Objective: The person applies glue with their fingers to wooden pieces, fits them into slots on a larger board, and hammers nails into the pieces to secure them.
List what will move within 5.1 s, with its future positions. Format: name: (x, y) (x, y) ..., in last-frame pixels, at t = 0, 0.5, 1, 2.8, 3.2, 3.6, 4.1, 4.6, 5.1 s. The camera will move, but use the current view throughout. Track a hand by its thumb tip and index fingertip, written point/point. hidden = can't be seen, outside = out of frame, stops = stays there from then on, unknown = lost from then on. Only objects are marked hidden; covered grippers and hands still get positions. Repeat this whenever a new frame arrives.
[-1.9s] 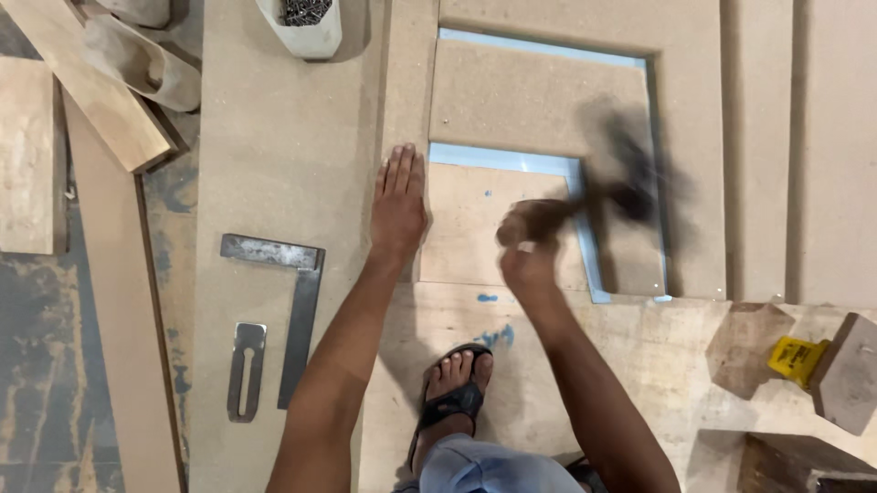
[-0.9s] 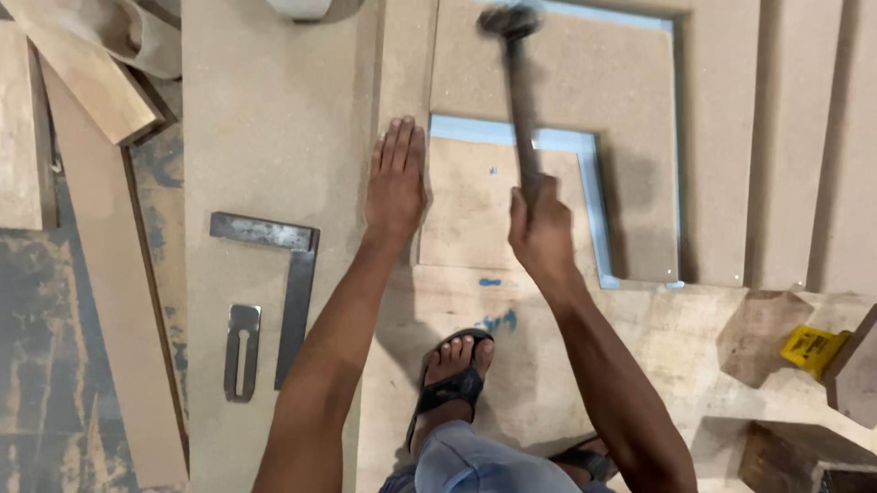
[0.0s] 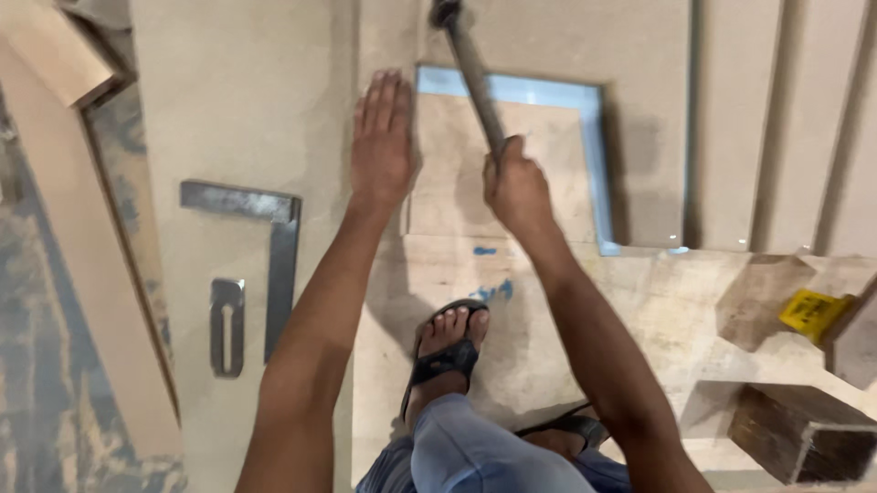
ball-peen hammer with wooden handle: (477, 89) (564, 125) (564, 125) (564, 125) (564, 125) (564, 125) (564, 125) (560, 112) (568, 101)
small metal nail: hidden hidden hidden hidden hidden (675, 242) (512, 223) (419, 111) outside
left hand: (400, 122)/(399, 73) (396, 120)/(403, 73) (485, 161)/(481, 162) (492, 119)/(514, 90) (405, 168)/(415, 118) (398, 205)/(397, 177) (509, 241)/(510, 227) (419, 121)/(419, 110) outside
right hand: (488, 157)/(508, 148) (563, 167)/(569, 160) unknown

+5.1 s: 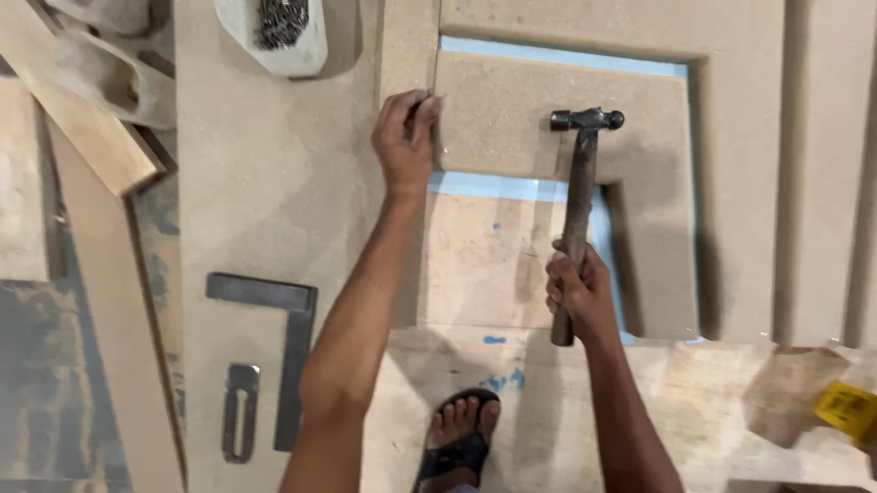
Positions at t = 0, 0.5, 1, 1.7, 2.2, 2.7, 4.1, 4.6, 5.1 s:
ball-peen hammer with wooden handle: (577, 212) (561, 184) (553, 168) (562, 71) (572, 100) (560, 118) (546, 86) (567, 79) (549, 112)
small metal nail: (434, 96) (461, 39) (455, 39) (397, 32) (443, 33) (459, 39) (465, 43) (462, 47) (459, 55)
left hand: (431, 100)/(429, 94) (449, 63)/(449, 55) (447, 64)/(447, 57) (412, 57)/(412, 42) (450, 58)/(450, 49) (455, 64)/(454, 56) (453, 68)/(454, 61) (451, 68)/(450, 64) (436, 72)/(439, 62)
right hand: (558, 253)/(555, 243) (547, 235)/(546, 234) (548, 217)/(552, 216) (573, 103)/(556, 43) (573, 145)/(589, 78) (556, 178)/(579, 121) (562, 170)/(579, 162) (570, 169)/(592, 153) (552, 176)/(567, 173)

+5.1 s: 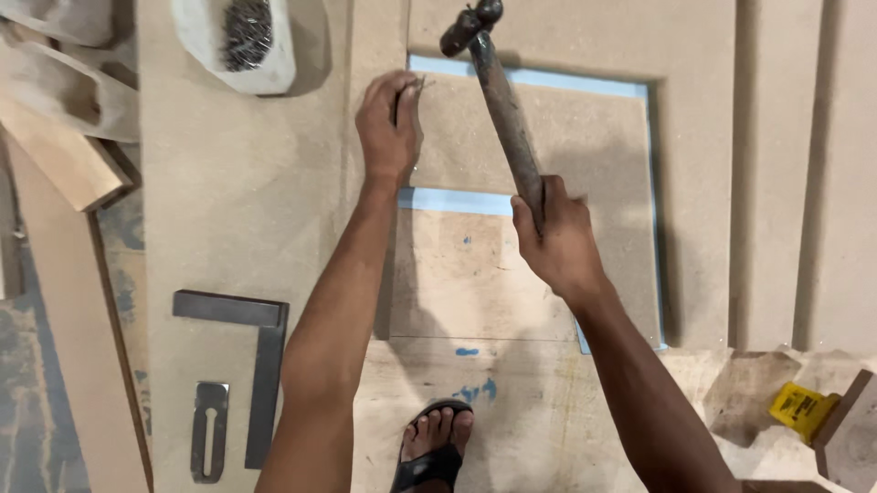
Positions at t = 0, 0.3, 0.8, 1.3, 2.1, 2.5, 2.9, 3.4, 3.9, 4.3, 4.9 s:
ball-peen hammer with wooden handle: (514, 137) (653, 97) (621, 66) (737, 59) (848, 122) (649, 94) (516, 111) (576, 124) (613, 189) (501, 148) (494, 223)
left hand: (407, 94)/(409, 84) (392, 212)/(392, 178) (393, 223)/(391, 186) stops
right hand: (518, 199)/(532, 195) (571, 208)/(587, 189) (555, 193)/(573, 176) (552, 182)/(558, 181) (629, 209)/(637, 200) (571, 214)/(579, 205) (525, 209)/(542, 191) (527, 230)/(541, 223) (514, 244)/(525, 232) (498, 230)/(520, 215) (484, 293)/(492, 296)

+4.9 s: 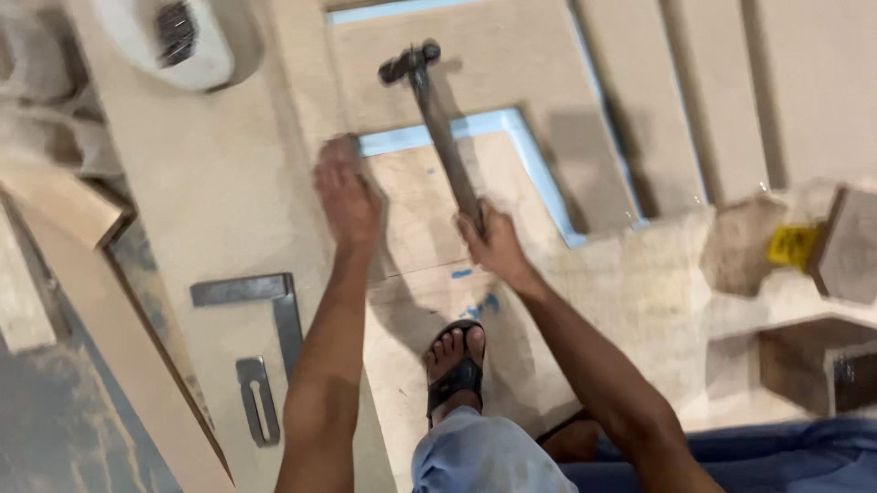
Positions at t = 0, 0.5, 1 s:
ball-peen hammer with wooden handle: (443, 141) (538, 260) (547, 261)
left hand: (359, 178)/(347, 140) (456, 202)/(456, 201) (612, 264)/(612, 264)
right hand: (458, 214)/(468, 216) (561, 261)/(571, 254) (830, 364)/(845, 366)

